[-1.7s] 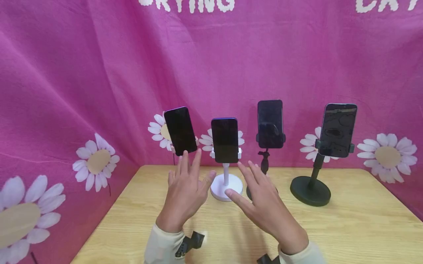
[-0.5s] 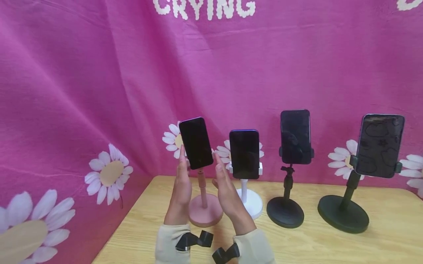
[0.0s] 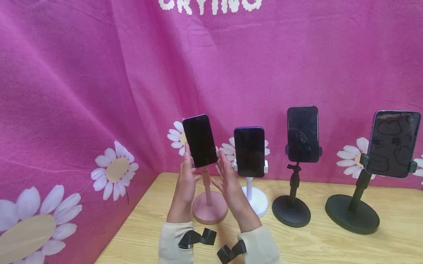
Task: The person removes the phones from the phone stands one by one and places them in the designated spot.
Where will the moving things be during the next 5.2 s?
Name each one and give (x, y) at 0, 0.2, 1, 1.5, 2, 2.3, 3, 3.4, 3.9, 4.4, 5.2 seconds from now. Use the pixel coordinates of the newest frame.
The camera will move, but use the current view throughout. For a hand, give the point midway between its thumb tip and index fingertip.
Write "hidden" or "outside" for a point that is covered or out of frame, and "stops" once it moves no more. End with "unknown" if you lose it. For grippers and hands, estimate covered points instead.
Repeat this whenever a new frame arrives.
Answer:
phone with purple edges: (200, 141) (200, 141) (200, 151) (215, 159) (246, 168) (259, 171) (273, 171) (283, 171) stops
pink phone stand: (208, 188) (207, 189) (208, 201) (222, 213) (247, 225) (259, 230) (272, 230) (278, 231) (277, 231) stops
left hand: (191, 146) (191, 147) (199, 162) (212, 173) (240, 185) (251, 189) (264, 186) (271, 188) (270, 187) (269, 188) (266, 190)
right hand: (226, 154) (226, 153) (227, 159) (231, 171) (259, 179) (270, 183) (285, 185) (293, 188) (293, 183) (293, 183) (277, 161)

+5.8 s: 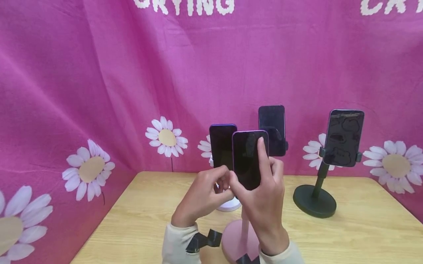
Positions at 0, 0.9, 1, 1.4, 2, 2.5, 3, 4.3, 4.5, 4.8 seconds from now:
phone with purple edges: (250, 163) (254, 167) (255, 169) (252, 173) (270, 172) (311, 183) (299, 219) (298, 246) stops
right hand: (248, 157) (249, 159) (250, 161) (249, 163) (266, 163) (302, 168) (289, 206) (287, 228) stops

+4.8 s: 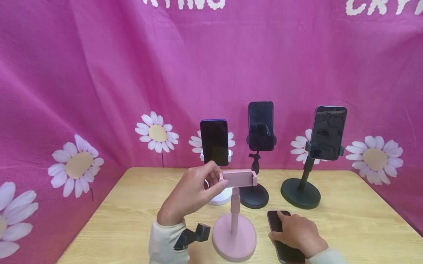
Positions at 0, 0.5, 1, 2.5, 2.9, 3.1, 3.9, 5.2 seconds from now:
pink phone stand: (235, 210) (223, 209) (193, 198) (178, 173) stops
left hand: (227, 180) (213, 178) (182, 168) (167, 145) (167, 146) (167, 143) (170, 142) (199, 144)
right hand: (272, 220) (272, 221) (272, 220) (272, 221) (272, 221) (272, 220) (264, 194) (226, 161)

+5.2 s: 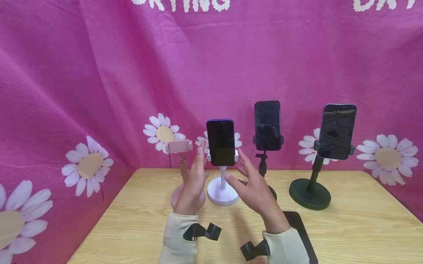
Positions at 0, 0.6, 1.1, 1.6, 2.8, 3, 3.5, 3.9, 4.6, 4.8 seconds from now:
phone with blue edges: (221, 142) (221, 142) (221, 143) (224, 146) (225, 156) (225, 157) (226, 160) (227, 161) (227, 165) (228, 165)
white phone stand: (223, 178) (223, 176) (223, 179) (224, 183) (225, 196) (225, 198) (225, 203) (226, 204) (225, 208) (225, 208)
left hand: (205, 144) (209, 144) (211, 144) (213, 146) (220, 162) (219, 167) (218, 171) stops
right hand: (233, 160) (230, 163) (232, 160) (237, 158) (239, 167) (240, 169) (241, 173) (241, 175) (241, 173) (239, 156)

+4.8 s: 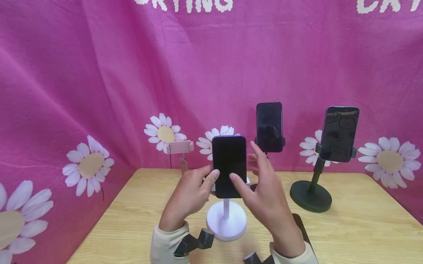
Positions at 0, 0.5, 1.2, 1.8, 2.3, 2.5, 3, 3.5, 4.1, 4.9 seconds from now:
left hand: (222, 175) (218, 176) (216, 182) (216, 182) (217, 182) (218, 182) (215, 184) stops
right hand: (241, 158) (229, 153) (227, 154) (227, 154) (227, 155) (228, 154) (229, 155) stops

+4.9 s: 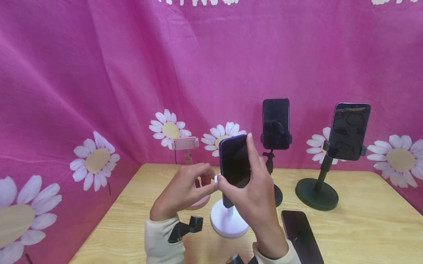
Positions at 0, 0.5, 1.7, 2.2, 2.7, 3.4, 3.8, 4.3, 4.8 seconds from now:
phone with blue edges: (235, 169) (234, 169) (240, 170) (247, 176) (256, 181) (260, 209) (264, 224) (267, 233) (269, 234)
white phone stand: (229, 213) (229, 213) (229, 212) (227, 184) (228, 179) (228, 176) stops
left hand: (221, 182) (220, 182) (224, 174) (222, 163) (221, 158) (218, 152) stops
right hand: (235, 155) (234, 156) (240, 156) (245, 158) (254, 163) (257, 188) (258, 204) (262, 213) (265, 215)

